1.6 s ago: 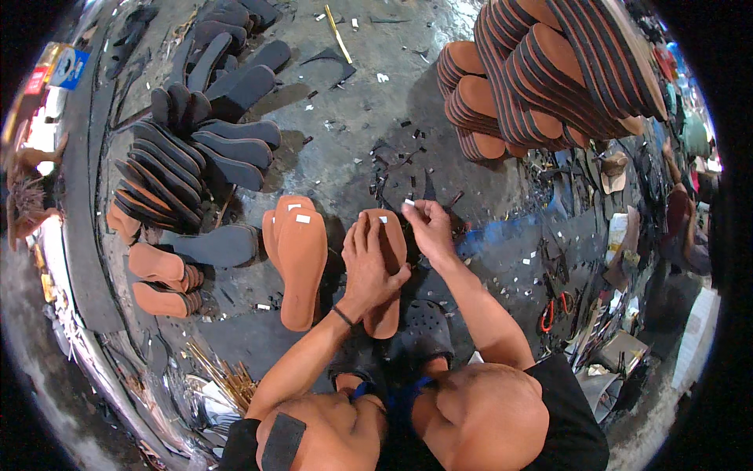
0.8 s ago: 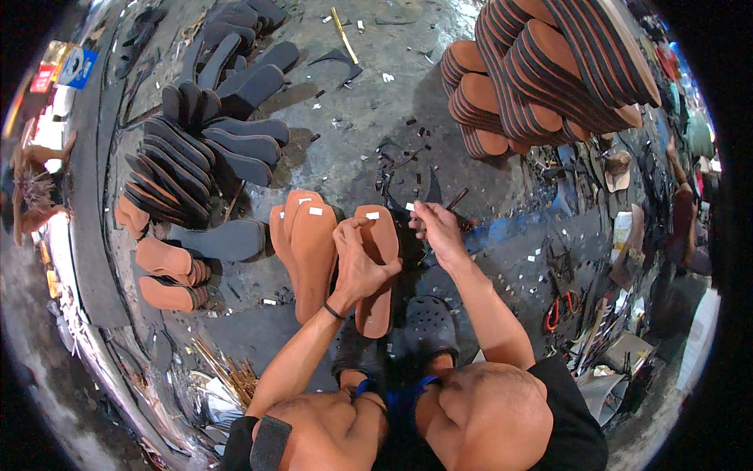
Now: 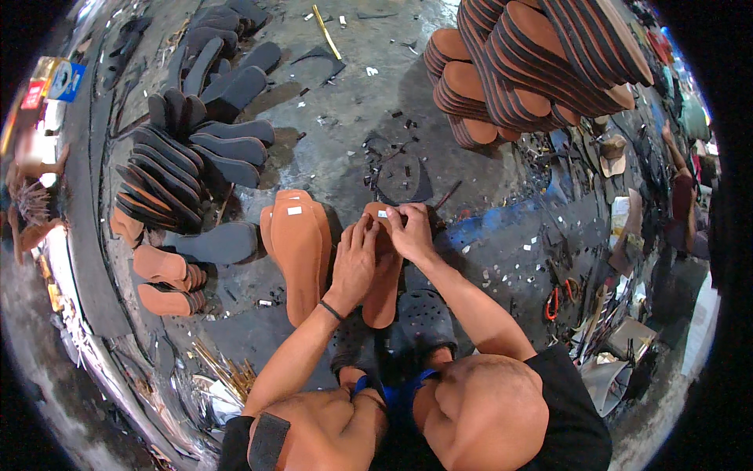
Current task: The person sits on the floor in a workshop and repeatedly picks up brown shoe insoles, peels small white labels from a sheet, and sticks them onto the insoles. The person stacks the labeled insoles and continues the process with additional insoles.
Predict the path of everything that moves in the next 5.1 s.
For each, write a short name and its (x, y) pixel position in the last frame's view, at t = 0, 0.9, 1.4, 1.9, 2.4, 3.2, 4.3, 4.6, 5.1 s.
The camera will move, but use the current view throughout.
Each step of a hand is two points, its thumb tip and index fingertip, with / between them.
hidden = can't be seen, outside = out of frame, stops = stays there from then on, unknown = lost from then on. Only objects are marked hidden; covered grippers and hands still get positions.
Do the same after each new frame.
stack of brown insoles: (298, 254) (291, 256) (316, 217) (316, 222) (323, 223) (610, 39) (631, 58) stops
stack of brown insoles: (226, 19) (226, 19) (226, 19) (226, 19) (226, 19) (226, 19) (226, 19) (226, 19) (205, 32)
left hand: (382, 254)/(376, 220) (294, 251)/(273, 243) (275, 252)/(238, 224) (270, 267)/(220, 215) (256, 284)/(221, 244) (242, 307)/(238, 286) (210, 86)/(209, 83) (239, 49)/(225, 53) (236, 47)/(221, 56)
right hand: (389, 211)/(394, 214) (303, 267)/(332, 242) (343, 246)/(348, 184) (342, 246)/(345, 194) (345, 251)/(356, 193) (621, 32)/(590, 33) (271, 48)/(296, 39) (258, 26)/(284, 14) (216, 44)/(244, 18)

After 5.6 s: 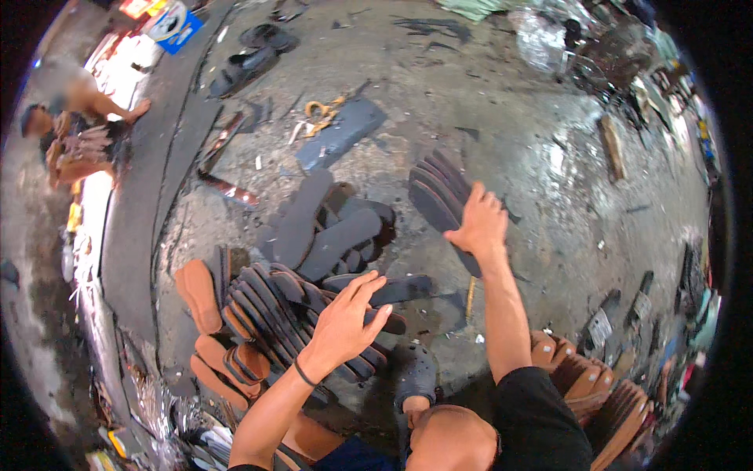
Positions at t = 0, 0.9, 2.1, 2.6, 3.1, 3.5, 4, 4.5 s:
stack of brown insoles: (447, 206) (476, 377) outside outside (402, 470) outside stops
left hand: (391, 310)/(383, 280) (275, 439)/(272, 428) outside (389, 432)/(378, 409) (379, 420)/(378, 395) (369, 423)/(362, 393) (395, 451)/(396, 465) (389, 454)/(387, 445)
right hand: (448, 228)/(476, 184) (465, 386)/(506, 369) (428, 451)/(469, 433) (399, 463)/(401, 455) outside outside (464, 453)/(458, 447) (447, 468)/(431, 461)

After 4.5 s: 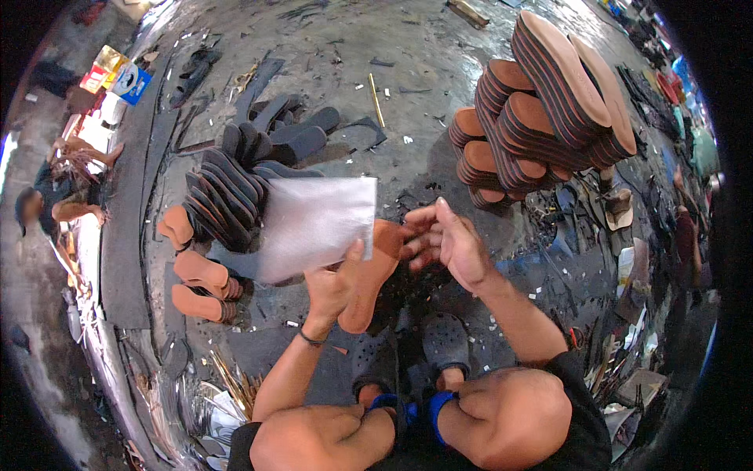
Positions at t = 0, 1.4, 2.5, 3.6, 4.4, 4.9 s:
stack of brown insoles: (371, 277) (371, 277) (371, 277) (377, 269) (405, 268) (399, 261)
white label sheet: (318, 226) (377, 286) (372, 272) (517, 298) stops
brown insole: hidden hidden hidden hidden (405, 248) (347, 234)
left hand: (364, 250)/(357, 242) (370, 275)/(378, 283) (379, 291)/(379, 288) (382, 279)/(355, 261) (422, 269)/(389, 226) (374, 260)/(337, 225)
right hand: (433, 211)/(413, 225) (396, 277)/(395, 265) (394, 291)/(372, 257) (471, 245)/(489, 212) (408, 222)/(418, 201) (415, 220)/(426, 206)

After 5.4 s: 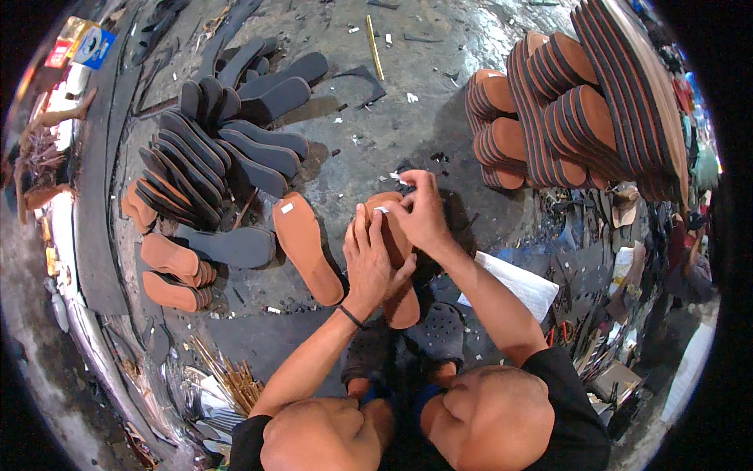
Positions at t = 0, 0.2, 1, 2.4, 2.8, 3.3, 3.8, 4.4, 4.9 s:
stack of brown insoles: (397, 261) (397, 261) (397, 261) (397, 261) (397, 261) (397, 261) (397, 261) (397, 261) (335, 248)
white label sheet: (515, 286) (515, 286) (515, 286) (402, 280) (412, 302) (405, 294) (444, 301) (477, 270) (477, 270)
brown insole: (394, 259) (342, 258) hidden hidden hidden hidden hidden hidden hidden
left hand: (410, 259)/(374, 211) (362, 252)/(315, 210) (368, 254)/(331, 210) (403, 287)/(405, 277) (396, 276)/(403, 285) (401, 278)/(407, 289) (436, 282)/(434, 296) (359, 235)/(360, 203) (332, 262)/(285, 257)
right hand: (393, 198)/(407, 178) (414, 196)/(423, 186) (401, 205)/(404, 209) (435, 268)/(437, 251) (419, 288)/(423, 282) (420, 290)/(415, 267) (434, 254)/(439, 220) (365, 196)/(375, 175) (374, 257)/(396, 225)

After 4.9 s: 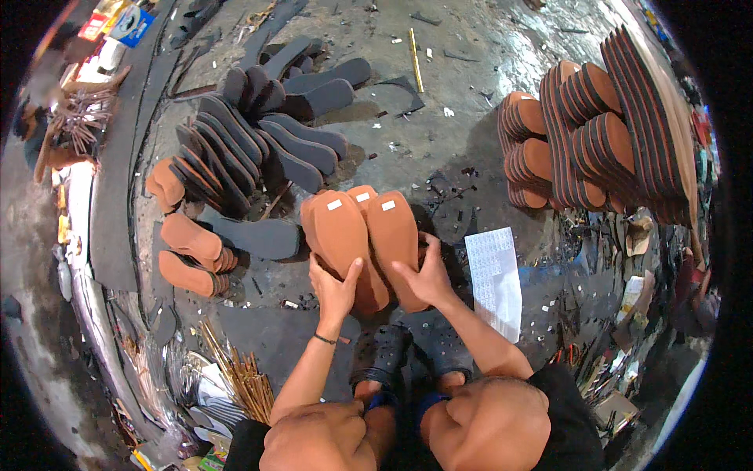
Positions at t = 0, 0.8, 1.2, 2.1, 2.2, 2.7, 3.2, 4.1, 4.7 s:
stack of brown insoles: (362, 247) (349, 239) (355, 233) (619, 156) hidden (670, 86) hidden hidden hidden
left hand: (355, 262)/(309, 253) (335, 252)/(367, 242) (368, 266)/(332, 202) (443, 291)/(411, 123) (614, 143)/(539, 25) unknown
right hand: (397, 261)/(421, 232) (363, 281)/(396, 207) (374, 271)/(398, 216) (703, 196)/(652, 86) unknown

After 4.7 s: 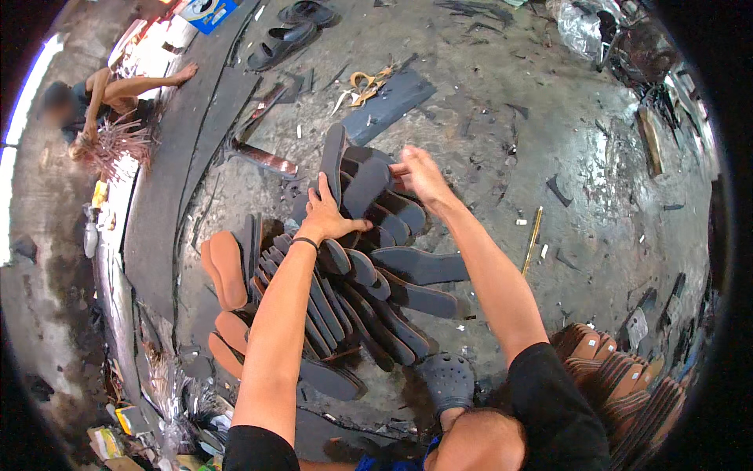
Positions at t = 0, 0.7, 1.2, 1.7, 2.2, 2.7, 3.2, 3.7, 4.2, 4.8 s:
stack of brown insoles: (379, 200) (345, 202) (494, 167) (487, 251) (397, 427) (423, 448) stops
brown insole: hidden hidden hidden hidden hidden (423, 447) (423, 447) (423, 447) (424, 445) (386, 428)
small white label: hidden hidden hidden hidden outside outside (429, 461) (446, 428) (386, 412) (386, 412)
left hand: (366, 227)/(318, 173) (324, 215)/(288, 203) (392, 225)/(359, 192) (454, 286)/(434, 253) (400, 422)/(411, 387) (432, 438)/(425, 408) (420, 449)/(424, 441) (410, 428)/(409, 412) (442, 439)/(438, 413) (422, 439)/(416, 412)
right hand: (394, 160)/(402, 150) (378, 243)/(373, 168) (475, 220)/(533, 180) (491, 296)/(546, 261) (478, 467)/(489, 451) (485, 451)/(475, 444) (437, 449)/(440, 442) (453, 416)/(452, 407) (466, 406)/(480, 398) (493, 450)/(497, 441)

